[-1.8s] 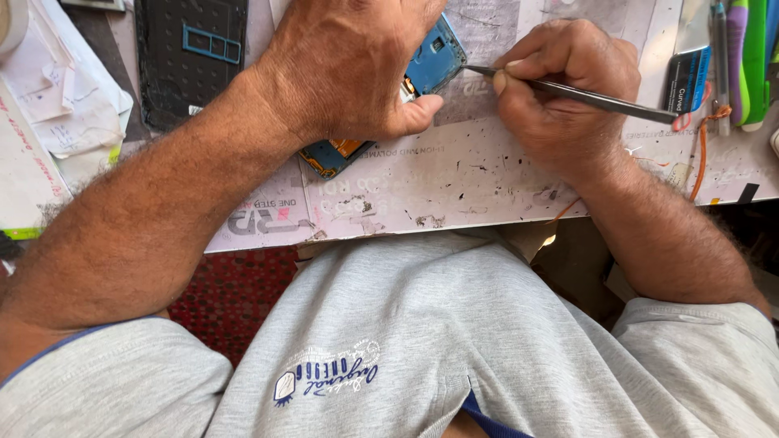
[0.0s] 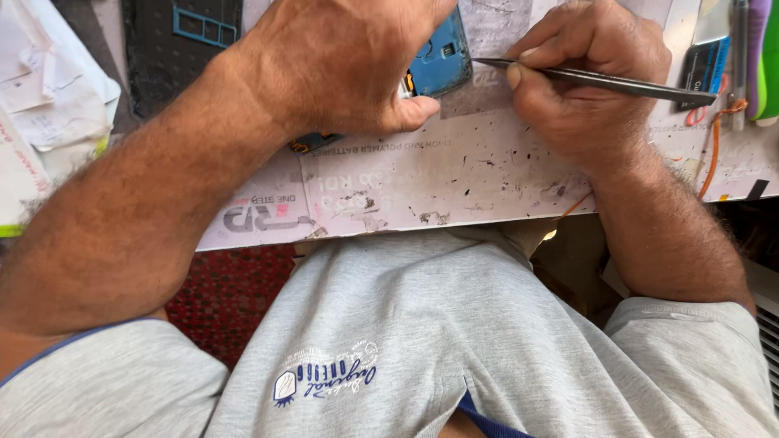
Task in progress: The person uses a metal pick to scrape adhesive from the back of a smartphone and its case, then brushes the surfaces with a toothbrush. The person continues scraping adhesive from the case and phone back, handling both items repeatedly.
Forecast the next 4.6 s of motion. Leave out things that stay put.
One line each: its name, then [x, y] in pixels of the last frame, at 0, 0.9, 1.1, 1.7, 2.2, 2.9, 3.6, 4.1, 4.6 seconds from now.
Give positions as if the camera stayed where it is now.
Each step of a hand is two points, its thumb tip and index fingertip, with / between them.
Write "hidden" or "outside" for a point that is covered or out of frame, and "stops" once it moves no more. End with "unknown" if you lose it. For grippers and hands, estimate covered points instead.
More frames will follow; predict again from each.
blue opened smartphone: [431, 63] [445, 76] [440, 80] [434, 90] [436, 91] [441, 80] [440, 72] [442, 61] [442, 56]
metal tweezers: [596, 80] [578, 100] [578, 97] [576, 115] [572, 117] [572, 134] [577, 124] [581, 116] [583, 106]
left hand: [427, 105]/[433, 17] [431, 98]/outside [428, 107]/[452, 11] [412, 120]/[443, 42] [414, 118]/[448, 40] [417, 106]/[452, 28] [416, 95]/[437, 27] [416, 94]/[416, 34] [416, 98]/[406, 36]
right hand: [522, 50]/[547, 59] [495, 84]/[522, 81] [494, 76]/[523, 76] [495, 94]/[523, 94] [494, 90]/[516, 95] [496, 99]/[517, 111] [497, 95]/[521, 105] [508, 80]/[526, 91] [508, 77]/[527, 90]

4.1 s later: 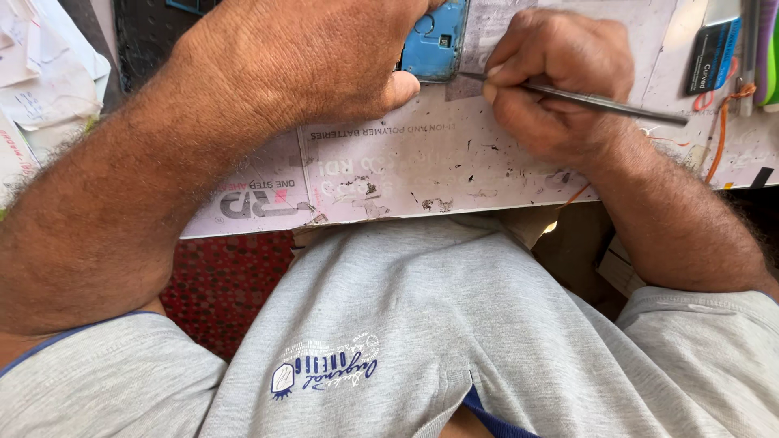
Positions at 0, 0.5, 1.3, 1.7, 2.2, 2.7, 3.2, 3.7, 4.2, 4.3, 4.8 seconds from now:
blue opened smartphone: [432, 44] [432, 39] [431, 37] [429, 39] [432, 32] [432, 32] [432, 31] stops
metal tweezers: [575, 97] [578, 88] [571, 90] [576, 82] [568, 94] [572, 92] [571, 94] [579, 83] [582, 74] [578, 87] [579, 87]
left hand: [406, 78]/[405, 16] [407, 83]/[395, 19] [403, 78]/[379, 27] [409, 79]/[392, 15] [410, 71]/[384, 17] [410, 67]/[377, 18] [415, 66]/[384, 22] [416, 72]/[393, 10] [416, 72]/[401, 2] [416, 67]/[392, 13] [422, 65]/[402, 7]
right hand: [500, 62]/[519, 72] [500, 59]/[519, 71] [497, 58]/[513, 69] [504, 50]/[516, 60] [499, 61]/[512, 74] [505, 55]/[513, 66] [497, 64]/[509, 73] [505, 51]/[515, 62] [511, 48]/[517, 56] [509, 55]/[515, 64] [514, 51]/[522, 59]

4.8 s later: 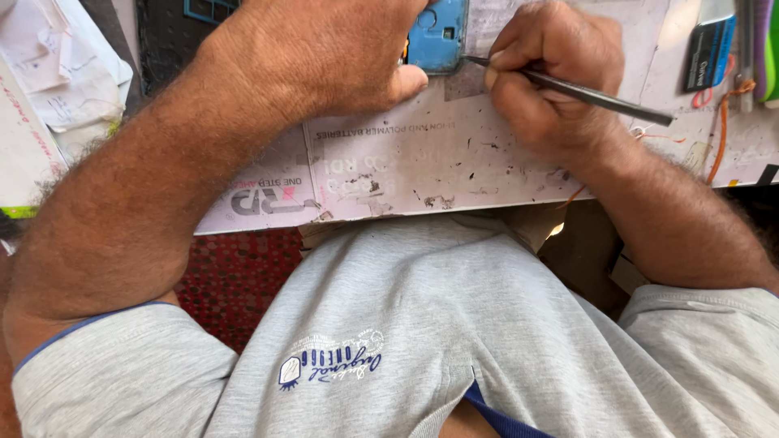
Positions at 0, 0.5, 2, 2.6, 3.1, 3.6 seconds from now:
blue opened smartphone: [435, 36] [441, 33] [352, 10] outside [356, 6] [367, 13]
metal tweezers: [568, 89] [589, 107] [596, 54] stops
green and purple toothbrush: [760, 49] [760, 49] hidden [494, 51] outside outside
left hand: [421, 74]/[401, 19] [417, 69]/[392, 23] outside outside [394, 0]/outside [395, 10]/outside
right hand: [510, 58]/[518, 64] [513, 60]/[523, 69] outside/[579, 5] [504, 55]/[498, 67] [489, 13]/[489, 13] [481, 32]/[484, 33]

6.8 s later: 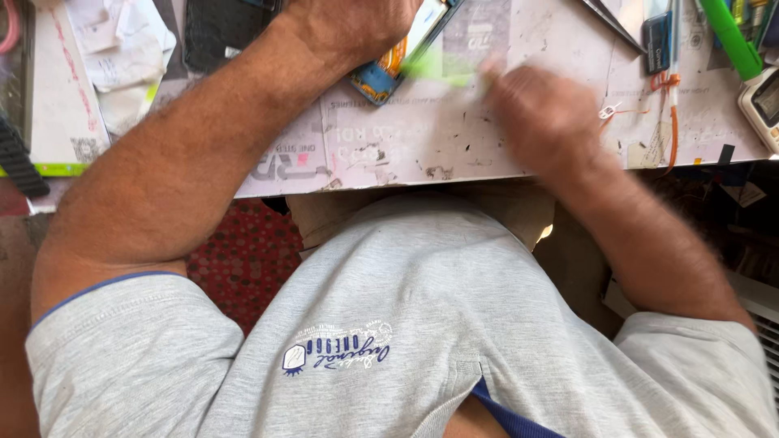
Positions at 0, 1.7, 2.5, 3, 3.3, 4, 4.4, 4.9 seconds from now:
blue opened smartphone: hidden [429, 25] [422, 18] [418, 31] [410, 29] [406, 13] [396, 10] [407, 22]
green and purple toothbrush: [481, 78] [543, 31] outside [477, 17] outside [406, 36] [399, 26] [424, 85]
right hand: [527, 58]/[516, 44] [546, 31]/[542, 22] [562, 8]/outside [505, 41]/[497, 10] [512, 28]/[495, 7] [463, 61]/[439, 34] [464, 82]/[437, 63] [453, 104]/[430, 86]

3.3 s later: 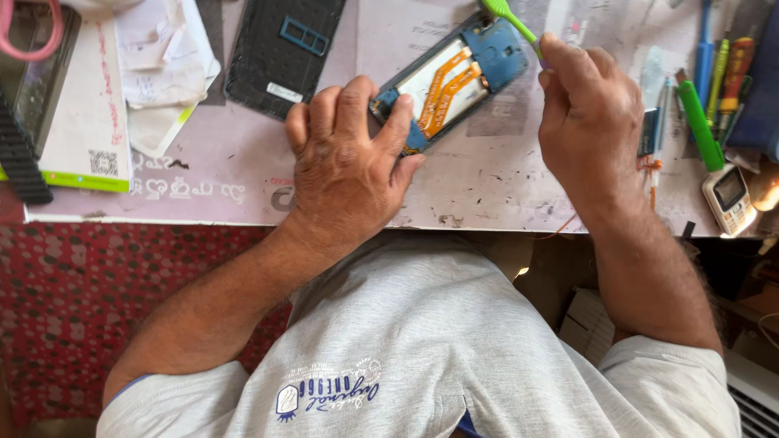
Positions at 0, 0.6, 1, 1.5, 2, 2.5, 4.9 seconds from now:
blue opened smartphone: [447, 83] [448, 73] [440, 70] [448, 81] [451, 102] [474, 99] [457, 68]
green and purple toothbrush: [536, 44] [441, 93] [437, 86] [458, 147] [532, 161] [566, 165] [623, 146]
left hand: [421, 169]/[408, 102] [426, 164]/[371, 68] [426, 153]/[357, 57] [420, 154]/[360, 57] [428, 149]/[388, 76] [427, 151]/[388, 60] [323, 74]/[293, 78]
right hand: [541, 87]/[527, 65] [490, 113]/[471, 86] [490, 135]/[467, 116] [477, 154]/[457, 136] [539, 166]/[537, 152] [559, 147]/[549, 130] [516, 134]/[526, 100]

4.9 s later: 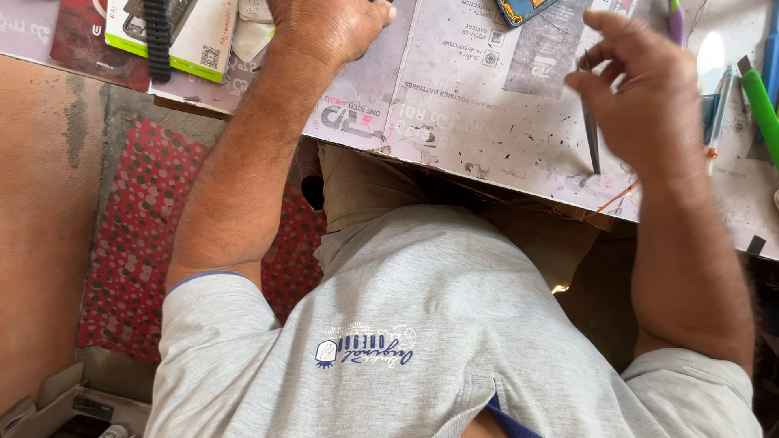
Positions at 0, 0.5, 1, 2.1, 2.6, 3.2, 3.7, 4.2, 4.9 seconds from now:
metal tweezers: [590, 128] [612, 70] [573, 111] hidden [674, 135] [600, 149] [559, 145] [557, 147] [579, 138]
black phone back cover: hidden [375, 63] [463, 76] hidden hidden [486, 78] [508, 87] [515, 76] [517, 79]
blue SIM card tray: hidden [401, 35] [490, 81] stops
left hand: [393, 13]/[364, 17] [387, 37]/[370, 34] [453, 55]/[445, 55] unknown
right hand: [575, 81]/[590, 45] [603, 75]/[619, 63] [560, 113]/[569, 88] unknown

